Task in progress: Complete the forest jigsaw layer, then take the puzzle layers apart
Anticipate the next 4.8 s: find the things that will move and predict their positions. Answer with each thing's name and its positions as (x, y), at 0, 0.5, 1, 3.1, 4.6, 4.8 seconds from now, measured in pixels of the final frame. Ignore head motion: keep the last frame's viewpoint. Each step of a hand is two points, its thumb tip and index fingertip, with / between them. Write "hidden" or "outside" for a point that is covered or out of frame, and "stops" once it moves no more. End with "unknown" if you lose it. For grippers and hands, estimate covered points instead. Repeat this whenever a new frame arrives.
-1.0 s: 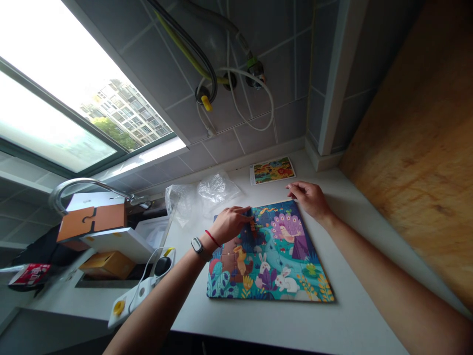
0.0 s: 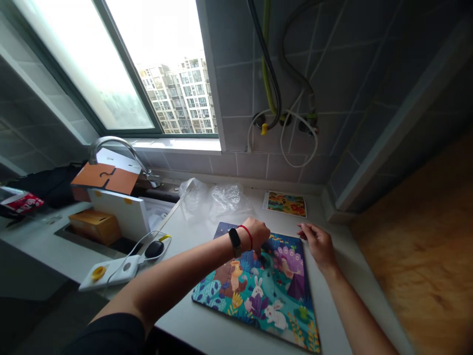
left hand: (258, 260)/(261, 242) (257, 259)/(267, 245) (275, 243)/(274, 234) (216, 261)/(229, 227) (215, 229)/(218, 229) (215, 230)/(218, 230)

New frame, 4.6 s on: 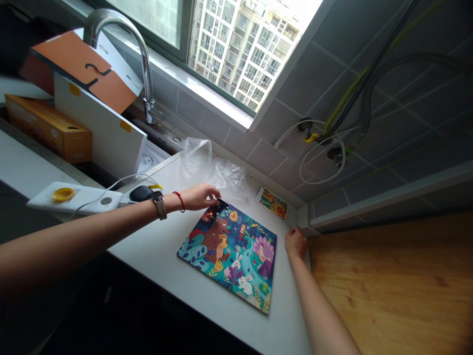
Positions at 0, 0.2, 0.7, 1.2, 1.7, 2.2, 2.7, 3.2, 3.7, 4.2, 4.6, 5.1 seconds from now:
forest jigsaw layer: (234, 249) (234, 249) (234, 249) (234, 249) (234, 249) (235, 253) (247, 262) (252, 265) (253, 264) (251, 260) (245, 257) (242, 253)
navy corner piece: (222, 205) (224, 204) (217, 210) (213, 209) (208, 222) (205, 220) (217, 228) (236, 237) hidden hidden hidden hidden
left hand: (219, 203)/(219, 203) (221, 203)/(219, 204) (214, 212)/(214, 210) (215, 209)/(216, 201) (204, 228)/(214, 216) (198, 232)/(211, 217) (216, 236)/(223, 219) (237, 243)/(243, 225) (239, 252)/(244, 232) (246, 260)/(247, 235) (248, 238)/(252, 229) (246, 237)/(248, 230)
right hand: (286, 231)/(290, 231) (289, 231)/(290, 232) (293, 233)/(289, 232) (293, 232)/(289, 231) (292, 232)/(289, 231) (293, 232)/(289, 230) (293, 232)/(288, 229) (300, 239)/(296, 235) (300, 275)/(296, 267) (305, 267)/(302, 262) (295, 260)/(295, 257) (261, 258)/(259, 254)

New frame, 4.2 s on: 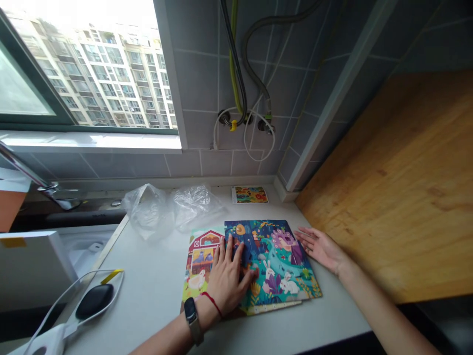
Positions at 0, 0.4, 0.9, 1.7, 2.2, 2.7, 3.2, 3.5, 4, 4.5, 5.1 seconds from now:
forest jigsaw layer: (260, 263) (254, 265) (247, 267) stops
purple jigsaw piece: hidden (296, 253) (299, 258) (303, 268) (306, 237) (294, 220) hidden hidden hidden hidden hidden
navy and pink jigsaw pieces: hidden (280, 226) (278, 230) (278, 230) (278, 230) (278, 230) (280, 228) (289, 225) (299, 219) (295, 219) (294, 217)
left hand: (254, 270)/(243, 244) (244, 246)/(244, 235) (242, 248)/(241, 238) (240, 246)/(234, 231) stops
right hand: (305, 230)/(300, 228) (293, 232)/(292, 230) (263, 258)/(260, 255) (296, 264)/(296, 256) (300, 228)/(303, 223) (284, 224)/(286, 218) (286, 238)/(279, 220) (287, 221)/(287, 216) (287, 211)/(287, 207) (293, 224)/(292, 218) (293, 227)/(292, 220)

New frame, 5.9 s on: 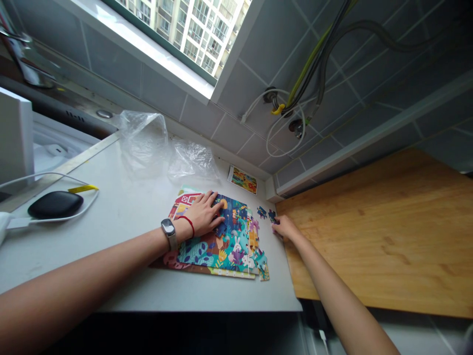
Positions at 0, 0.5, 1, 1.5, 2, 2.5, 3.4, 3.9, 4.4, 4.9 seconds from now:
navy and pink jigsaw pieces: (273, 217) (277, 219) (265, 211) (273, 212) stops
small blue jigsaw piece: (262, 212) (262, 212) (261, 211) (272, 213) (271, 215) hidden hidden hidden hidden hidden
stack of colorful jigsaw pieces: hidden hidden hidden hidden hidden (253, 230) (260, 228) (258, 218) (242, 208) (235, 208)
right hand: (269, 223)/(271, 218) (274, 215)/(276, 212) (259, 212)/(260, 207) (268, 212)/(268, 207) (268, 217)/(268, 211) (265, 224)/(261, 211) (261, 227)/(263, 222) (264, 215)/(263, 213) (248, 201)/(248, 198) (243, 207)/(245, 207)

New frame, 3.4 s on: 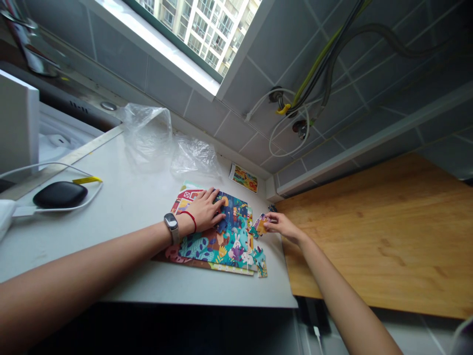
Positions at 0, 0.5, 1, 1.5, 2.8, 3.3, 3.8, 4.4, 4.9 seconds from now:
stack of colorful jigsaw pieces: (259, 226) (258, 216) (243, 206) (236, 205) (234, 218) (234, 217) (233, 217) (234, 216) (230, 218)
teal jigsaw piece: (258, 256) (258, 256) (258, 256) (258, 256) (258, 256) (260, 255) (255, 260) (238, 219) hidden
left hand: (224, 214)/(224, 201) (228, 211)/(227, 203) (234, 217)/(231, 218) (238, 207)/(231, 210) (239, 223)/(233, 212) (238, 222)/(231, 218) (238, 221)/(230, 217) (240, 216)/(235, 217) (238, 220)/(233, 215)
right hand: (261, 225)/(263, 221) (265, 213)/(264, 211) (250, 198)/(250, 196) (244, 205)/(247, 205) (244, 214)/(245, 216) (258, 265)/(261, 251) (254, 267)/(255, 252) (238, 224)/(243, 216) (265, 277)/(263, 264)

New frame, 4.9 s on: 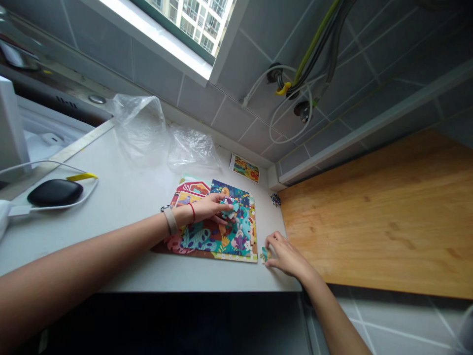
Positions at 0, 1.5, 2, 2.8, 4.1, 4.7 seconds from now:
green and yellow corner piece: (265, 255) (231, 202) hidden hidden hidden hidden
dark teal jigsaw pieces: (244, 197) (250, 196) (249, 197) (256, 195) (237, 203) hidden
left hand: (239, 211)/(234, 206) (238, 199)/(232, 204) (239, 200)/(232, 204) (238, 202)/(231, 204) (238, 216)/(233, 202) (229, 212)/(233, 198)
right hand: (269, 264)/(267, 252) (244, 196)/(243, 188) (243, 195)/(241, 188) (257, 188)/(254, 188) (236, 202)/(235, 197) (234, 206)/(236, 193)

